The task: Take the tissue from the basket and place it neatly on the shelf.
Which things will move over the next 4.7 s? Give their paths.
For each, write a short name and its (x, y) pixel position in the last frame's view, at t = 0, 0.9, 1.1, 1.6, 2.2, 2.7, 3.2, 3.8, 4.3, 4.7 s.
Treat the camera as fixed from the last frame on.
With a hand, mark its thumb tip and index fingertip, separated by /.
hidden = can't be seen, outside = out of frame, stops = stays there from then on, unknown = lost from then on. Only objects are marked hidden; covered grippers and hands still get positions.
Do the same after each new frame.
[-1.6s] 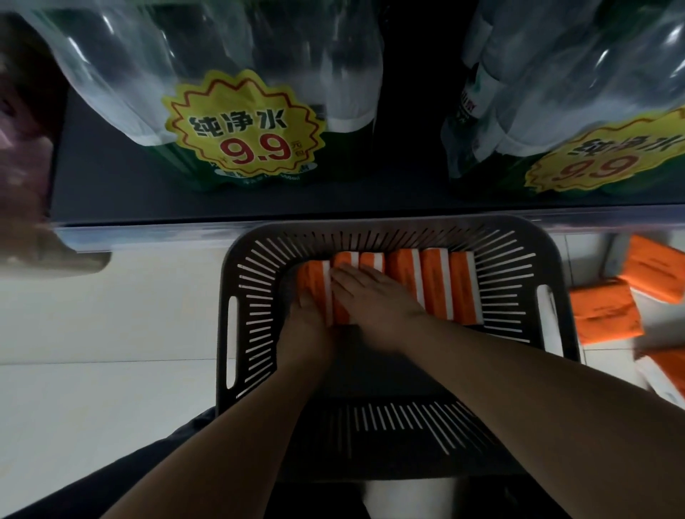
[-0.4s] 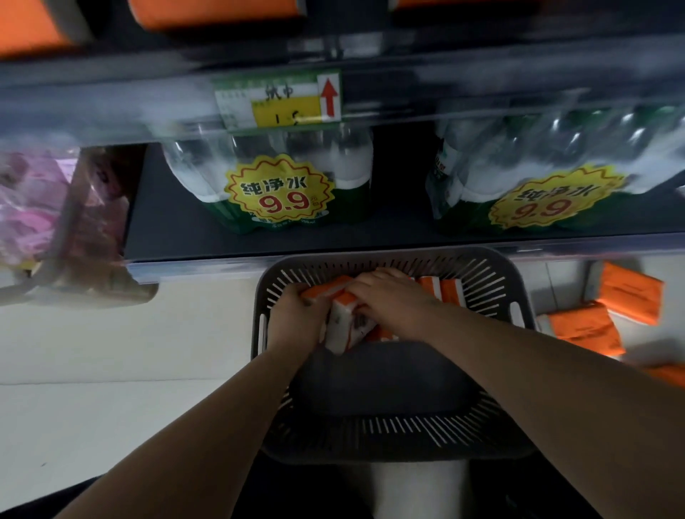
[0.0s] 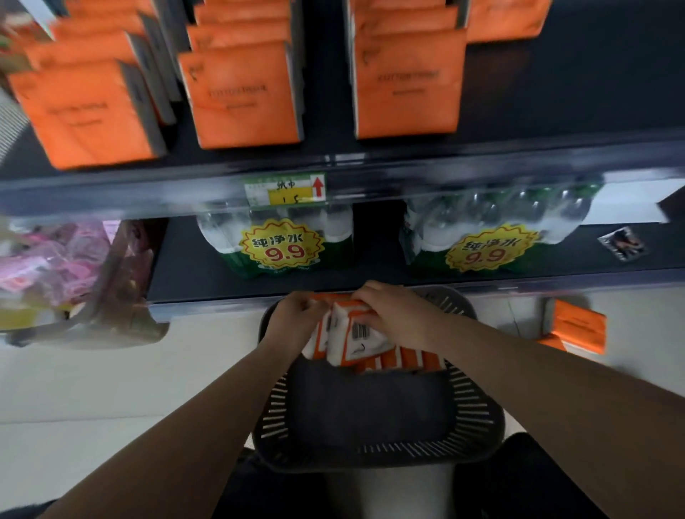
pair of orange tissue packs: (345, 330) (455, 214) (499, 197) (592, 80) (593, 5) (537, 14) (522, 15) (515, 34) (516, 36) (531, 25)
left hand: (325, 298)/(324, 300) (432, 251)/(436, 155) (451, 244)/(513, 148) (541, 135)/outside outside/(563, 6) outside (514, 5)/outside (513, 28)/(497, 1) (511, 30)/(492, 9) (521, 23)/outside
right hand: (351, 313)/(347, 301) (551, 143)/(497, 160) (594, 87)/(504, 170) (673, 22)/(587, 63) outside outside (567, 4)/outside (556, 20)/(553, 6) (556, 24)/(562, 7) outside

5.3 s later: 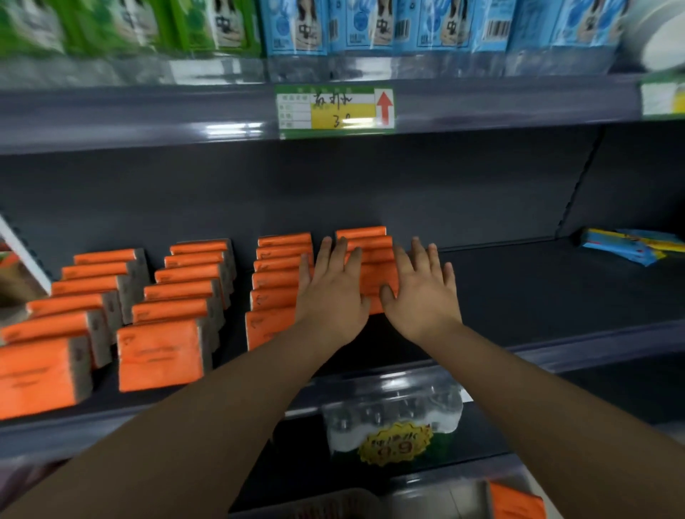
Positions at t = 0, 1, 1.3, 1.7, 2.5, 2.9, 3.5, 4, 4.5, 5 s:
pair of orange tissue packs: outside outside outside outside outside outside outside outside (330, 478) (399, 407)
left hand: (364, 287)/(357, 239) outside/(279, 467) outside outside outside outside outside outside (318, 499)/(322, 494) (413, 451)/(414, 444)
right hand: (385, 282)/(399, 239) outside/(322, 459) outside outside outside outside outside outside (365, 466)/(349, 469) (400, 428)/(422, 377)

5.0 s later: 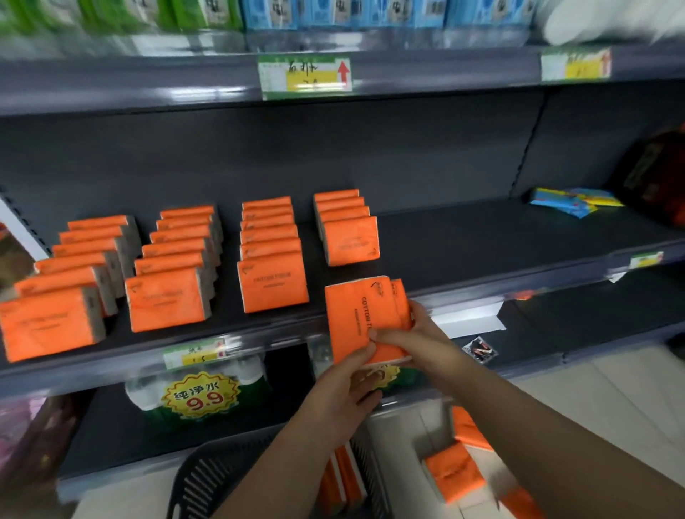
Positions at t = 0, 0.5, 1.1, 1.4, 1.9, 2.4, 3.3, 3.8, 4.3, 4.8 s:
pair of orange tissue packs: (367, 320) (375, 292) (370, 263) (364, 261) stops
left hand: (377, 348)/(379, 347) (361, 271)/(343, 238) (364, 255)/(341, 240) (357, 254)/(341, 234) (366, 258)/(352, 237) (374, 266)/(352, 242) (353, 273)/(312, 253) (333, 314)/(314, 280) (299, 436)/(299, 401) (303, 506)/(297, 487)
right hand: (368, 333)/(386, 301) (380, 301)/(374, 251) (378, 255)/(393, 219) (371, 255)/(374, 238) (367, 259)/(375, 234) (367, 261)/(373, 239) (373, 261)/(396, 231) (360, 308)/(366, 268) (342, 432)/(339, 415) (336, 481)/(344, 475)

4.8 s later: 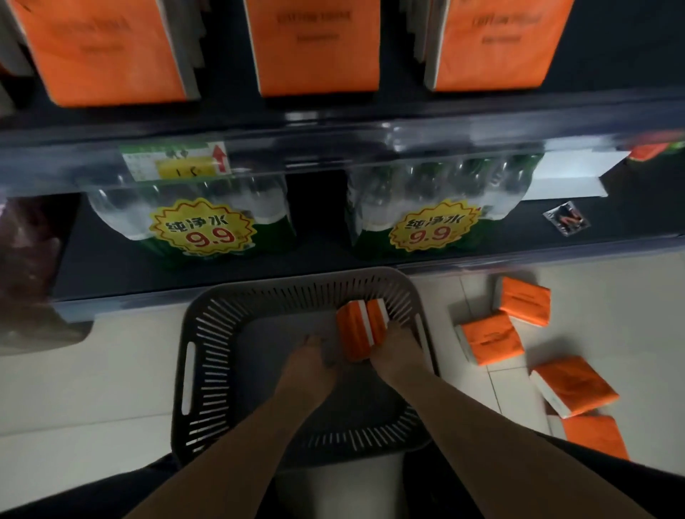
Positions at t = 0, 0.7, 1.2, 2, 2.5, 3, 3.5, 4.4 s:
pair of orange tissue packs: (362, 327) (360, 324) (349, 327) (365, 299) (435, 239) (582, 166) outside outside
left hand: (333, 359)/(324, 339) (365, 349)/(346, 344) (340, 345)/(327, 339) (352, 314)/(335, 282) (419, 254)/(377, 188) (613, 232)/(581, 167) outside outside
right hand: (372, 341)/(380, 335) (374, 336)/(384, 327) (360, 336)/(363, 340) (368, 316)/(369, 307) (423, 292)/(413, 279) (628, 212)/(557, 191) outside outside

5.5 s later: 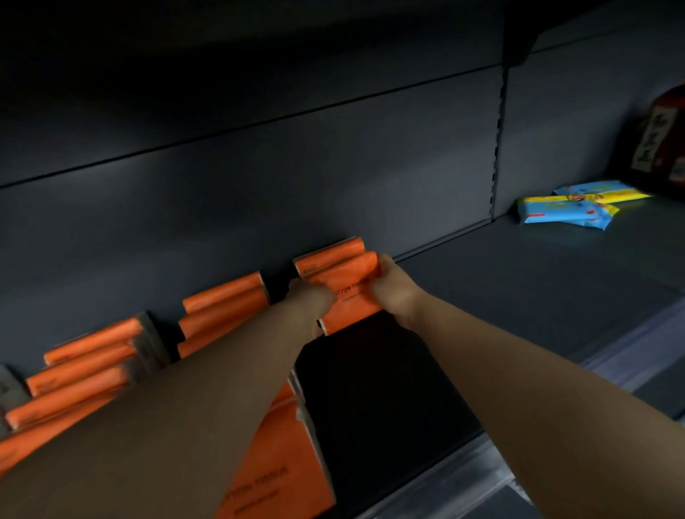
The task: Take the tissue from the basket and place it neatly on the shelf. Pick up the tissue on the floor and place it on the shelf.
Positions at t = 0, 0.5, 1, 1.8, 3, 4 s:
pair of orange tissue packs: (342, 286) (337, 282) (339, 281) (328, 267) stops
right hand: (367, 283)/(357, 262) (373, 282)/(364, 266) (374, 281)/(383, 256) (513, 367)/(509, 299) outside outside

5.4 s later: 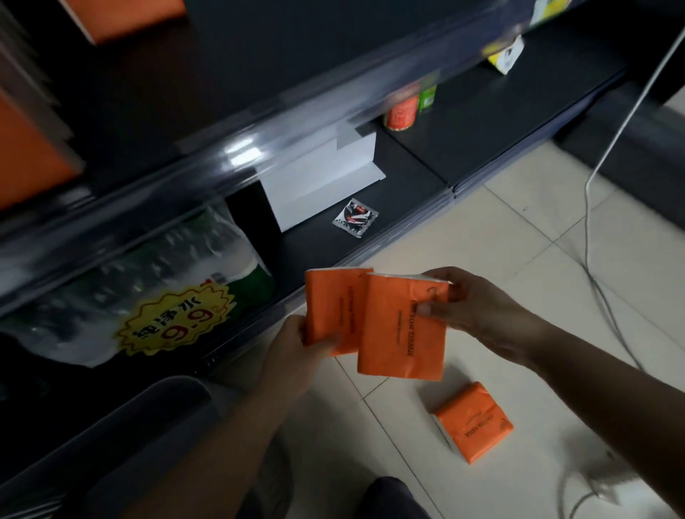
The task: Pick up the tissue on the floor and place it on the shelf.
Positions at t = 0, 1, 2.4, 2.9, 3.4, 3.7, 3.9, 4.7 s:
orange tissue pack: (336, 308) (253, 277) outside outside outside outside outside outside
orange tissue pack: (404, 326) (340, 244) outside outside outside outside outside outside
left hand: (345, 333)/(330, 324) (296, 200)/(277, 176) outside outside (118, 15)/outside (124, 18)/(100, 25) (124, 25)/(82, 26) (249, 91)/outside
right hand: (422, 312)/(415, 285) (298, 199)/(299, 182) outside outside outside outside (175, 0)/outside (362, 88)/(359, 20)

